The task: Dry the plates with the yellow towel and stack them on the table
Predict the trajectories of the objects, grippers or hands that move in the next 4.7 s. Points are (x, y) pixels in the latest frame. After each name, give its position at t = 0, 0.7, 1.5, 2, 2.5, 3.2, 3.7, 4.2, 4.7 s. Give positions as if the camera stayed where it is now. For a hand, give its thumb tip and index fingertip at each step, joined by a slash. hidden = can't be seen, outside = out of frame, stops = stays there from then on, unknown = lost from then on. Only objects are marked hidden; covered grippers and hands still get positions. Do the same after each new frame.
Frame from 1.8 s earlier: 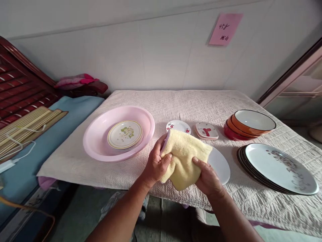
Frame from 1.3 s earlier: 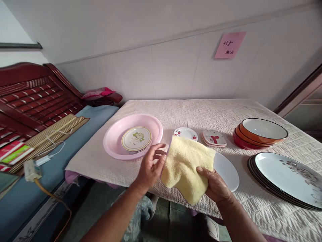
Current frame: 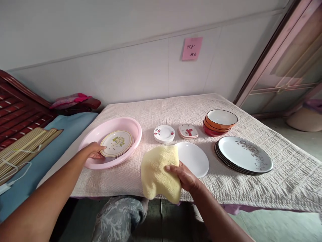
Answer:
yellow towel: (160, 172) (160, 182) (202, 149) (160, 160) (161, 153) (162, 151) (165, 149) (163, 147) (181, 133)
yellow-rimmed floral plate: (116, 143) (114, 131) (161, 148) hidden hidden (156, 142) (157, 141) (156, 140) (165, 150)
left hand: (109, 142)/(106, 143) (108, 138)/(107, 131) (152, 149)/(151, 144) unknown
right hand: (168, 168)/(162, 163) (167, 175)/(159, 169) (213, 144)/(211, 137) (165, 174)/(156, 161) (162, 166)/(156, 155) (165, 164)/(158, 155) (164, 164)/(160, 153) (165, 164)/(161, 154) (184, 151)/(179, 139)

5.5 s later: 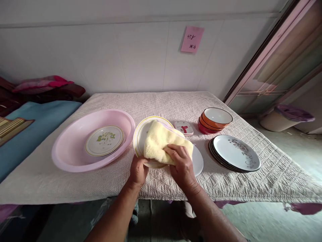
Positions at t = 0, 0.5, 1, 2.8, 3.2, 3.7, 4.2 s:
yellow towel: (164, 142) (183, 128) (157, 144) (158, 150) (176, 132) (158, 127) (168, 138)
yellow-rimmed floral plate: (152, 141) (165, 146) (154, 132) hidden (158, 141) (168, 131) (152, 136)
left hand: (148, 156)/(147, 148) (159, 162)/(160, 149) (139, 146)/(144, 141) unknown
right hand: (172, 159)/(162, 151) (184, 145)/(183, 134) (162, 161)/(154, 151) (165, 167)/(157, 158) (181, 154)/(176, 139) (162, 145)/(157, 132) (173, 155)/(166, 150)

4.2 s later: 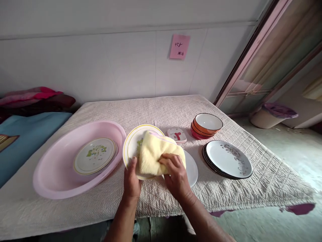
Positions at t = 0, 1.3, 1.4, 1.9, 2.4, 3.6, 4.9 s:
yellow towel: (158, 153) (181, 172) (183, 172) (186, 160) (190, 174) (174, 183) (186, 186)
yellow-rimmed floral plate: (143, 151) (158, 148) (161, 149) (159, 156) (165, 155) (158, 154) (161, 162)
left hand: (133, 158)/(137, 150) (152, 159)/(145, 148) (154, 161)/(148, 149) (140, 154)/(139, 147) (140, 155)/(144, 150) (139, 153)/(140, 149) (140, 153)/(142, 148)
right hand: (165, 171)/(157, 167) (176, 160)/(173, 148) (178, 159)/(177, 147) (179, 161)/(177, 150) (184, 159)/(180, 148) (175, 164)/(171, 153) (182, 172)/(176, 162)

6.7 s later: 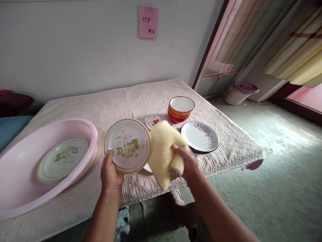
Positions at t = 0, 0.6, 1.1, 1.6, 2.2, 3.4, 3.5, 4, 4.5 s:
yellow towel: (166, 152) (180, 152) (191, 152) (158, 189) (151, 197) (153, 193) (153, 192) (151, 190) (149, 190)
yellow-rimmed floral plate: (128, 146) (147, 159) (150, 160) (152, 150) (157, 154) stops
left hand: (112, 150)/(114, 146) (133, 152)/(133, 152) (136, 154)/(136, 156) (138, 156)/(135, 162) (141, 156)/(138, 161) unknown

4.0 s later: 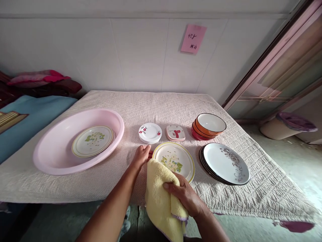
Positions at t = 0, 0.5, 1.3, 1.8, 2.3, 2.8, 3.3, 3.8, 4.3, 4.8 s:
yellow towel: (164, 199) (162, 198) (165, 198) (165, 198) (164, 197) (164, 200) (155, 203) (146, 202) (152, 206) (156, 205)
left hand: (151, 145)/(152, 150) (148, 140)/(151, 142) (148, 135)/(151, 138) (149, 135)/(152, 139) (148, 135)/(151, 139) (150, 141)/(151, 145) (153, 157)/(154, 157) (152, 160)/(149, 166) (156, 164)/(150, 166) (156, 166)/(149, 169)
right hand: (165, 185)/(165, 184) (162, 185)/(159, 181) (165, 185)/(164, 184) (166, 184)/(165, 183) (165, 184)/(164, 183) (164, 185)/(162, 183) (152, 186)/(151, 183) (145, 185)/(146, 183) (152, 186)/(152, 184) (154, 190)/(154, 189)

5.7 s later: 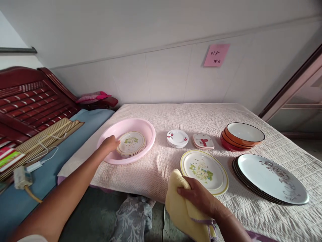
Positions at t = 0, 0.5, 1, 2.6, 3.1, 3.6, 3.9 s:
yellow towel: (185, 207) (185, 205) (185, 207) (181, 163) (178, 160) (176, 160) (186, 156)
yellow-rimmed floral plate: (131, 143) (130, 143) (129, 141) (170, 163) (170, 153) (176, 157) (170, 155)
left hand: (124, 141)/(121, 142) (128, 143)/(123, 146) (121, 140)/(120, 139) (162, 154)/(165, 155) (163, 158)/(171, 158) (166, 161)/(176, 160) (160, 155)/(166, 151)
right hand: (179, 191)/(179, 192) (180, 192)/(181, 193) (180, 191)/(182, 193) (183, 184)/(175, 170) (172, 177)/(168, 166) (171, 179)/(168, 169) (186, 176)/(181, 164)

